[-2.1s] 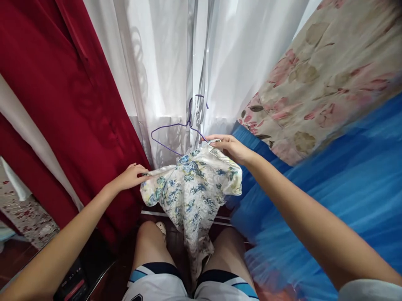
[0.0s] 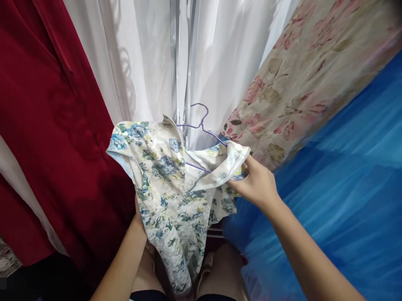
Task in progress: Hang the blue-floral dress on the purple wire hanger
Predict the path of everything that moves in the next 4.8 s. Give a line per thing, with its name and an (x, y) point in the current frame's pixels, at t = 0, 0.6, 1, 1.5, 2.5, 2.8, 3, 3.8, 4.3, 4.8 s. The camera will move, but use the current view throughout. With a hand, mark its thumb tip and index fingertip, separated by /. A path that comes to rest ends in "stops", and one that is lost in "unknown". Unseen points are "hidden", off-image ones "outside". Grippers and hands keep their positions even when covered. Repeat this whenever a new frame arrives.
blue-floral white dress: (176, 194) (185, 198) (182, 201) (179, 202) (192, 187) (188, 186) (183, 201) (191, 190) (218, 213) (199, 263)
purple wire hanger: (200, 140) (187, 154) (186, 154) stops
right hand: (226, 177)/(231, 154) (199, 218)/(199, 208) (191, 219)/(187, 233) (188, 220)/(188, 228) (200, 160)/(201, 166) (197, 159)/(196, 164) (196, 165)/(196, 170) (196, 199)/(200, 204) (215, 215)/(209, 217) (208, 254)/(188, 220)

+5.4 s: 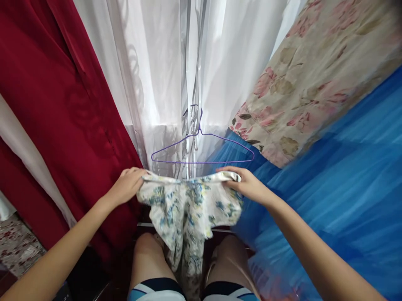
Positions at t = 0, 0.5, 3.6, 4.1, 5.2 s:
blue-floral white dress: (188, 213) (189, 203) (178, 198) (184, 190) (180, 181)
left hand: (144, 179)/(149, 179) (162, 150)/(167, 152) (163, 216)/(152, 211) (193, 224)/(193, 230) (127, 139)/(131, 142)
right hand: (226, 184)/(219, 175) (224, 173)/(222, 161) (196, 216)/(201, 225) (195, 204)/(196, 211) (189, 185)/(193, 190)

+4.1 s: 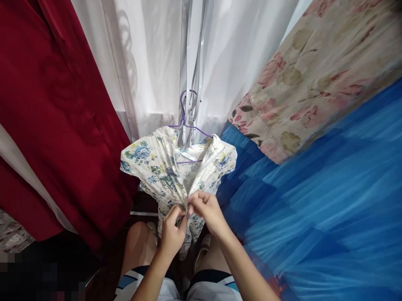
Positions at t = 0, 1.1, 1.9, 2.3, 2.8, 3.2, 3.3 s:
blue-floral white dress: (178, 182) (174, 174) (202, 243) (211, 242) (240, 221) (188, 197) (187, 200)
left hand: (186, 216)/(185, 222) (116, 125)/(121, 129) (219, 201)/(223, 204) (216, 205)/(223, 204) (202, 214)/(188, 215) (157, 180)/(153, 187) (156, 181)/(151, 188)
right hand: (189, 197)/(189, 204) (183, 178)/(187, 183) (198, 212)/(197, 207) (209, 215)/(207, 225) (253, 180)/(247, 179) (206, 143)/(206, 149) (206, 144)/(206, 149)

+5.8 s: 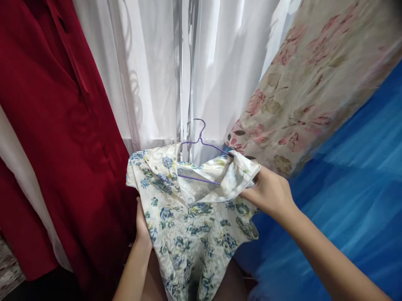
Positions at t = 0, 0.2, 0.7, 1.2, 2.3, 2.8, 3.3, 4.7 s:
blue-floral white dress: (192, 219) (189, 223) (186, 221) (189, 220) (188, 219) (189, 203) (212, 236) (180, 234)
purple wire hanger: (200, 154) (192, 163) (192, 167) (193, 163) stops
left hand: (139, 207)/(159, 197) (162, 229)/(158, 218) (171, 246)/(169, 240) (175, 259)/(166, 251) (181, 203)/(184, 189) (138, 162)/(141, 164) (187, 200)/(189, 203) (137, 175)/(139, 179)
right hand: (238, 186)/(242, 177) (235, 190)/(232, 166) (186, 249)/(187, 261) (217, 248)/(221, 266) (197, 181)/(195, 190) (195, 198)/(199, 210) unknown

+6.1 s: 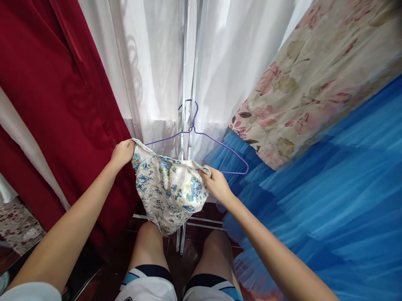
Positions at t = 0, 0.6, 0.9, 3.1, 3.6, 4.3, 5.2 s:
blue-floral white dress: (170, 188) (172, 194) (174, 196) hidden (169, 198) (166, 190) (173, 188)
purple wire hanger: (193, 149) (193, 149) (193, 149) hidden hidden (184, 143) (182, 135)
left hand: (134, 142)/(137, 146) (159, 136)/(165, 134) (160, 141)/(161, 145) unknown
right hand: (201, 173)/(205, 180) (200, 178)/(200, 183) (226, 181)/(235, 157) unknown

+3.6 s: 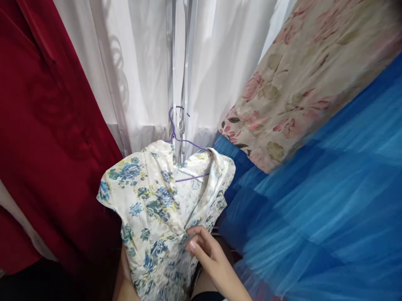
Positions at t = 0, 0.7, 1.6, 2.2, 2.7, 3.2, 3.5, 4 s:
blue-floral white dress: (163, 213) (160, 204) (168, 203) (169, 209) (182, 210) (190, 280) (212, 270) (186, 213)
purple wire hanger: hidden (180, 152) (176, 143) stops
right hand: (190, 243)/(186, 238) (175, 230)/(178, 244) (178, 151)/(176, 161) (176, 175)/(177, 183) (188, 212)/(192, 221) (193, 244)/(196, 252) (232, 246)/(230, 242) (198, 146)/(198, 149)

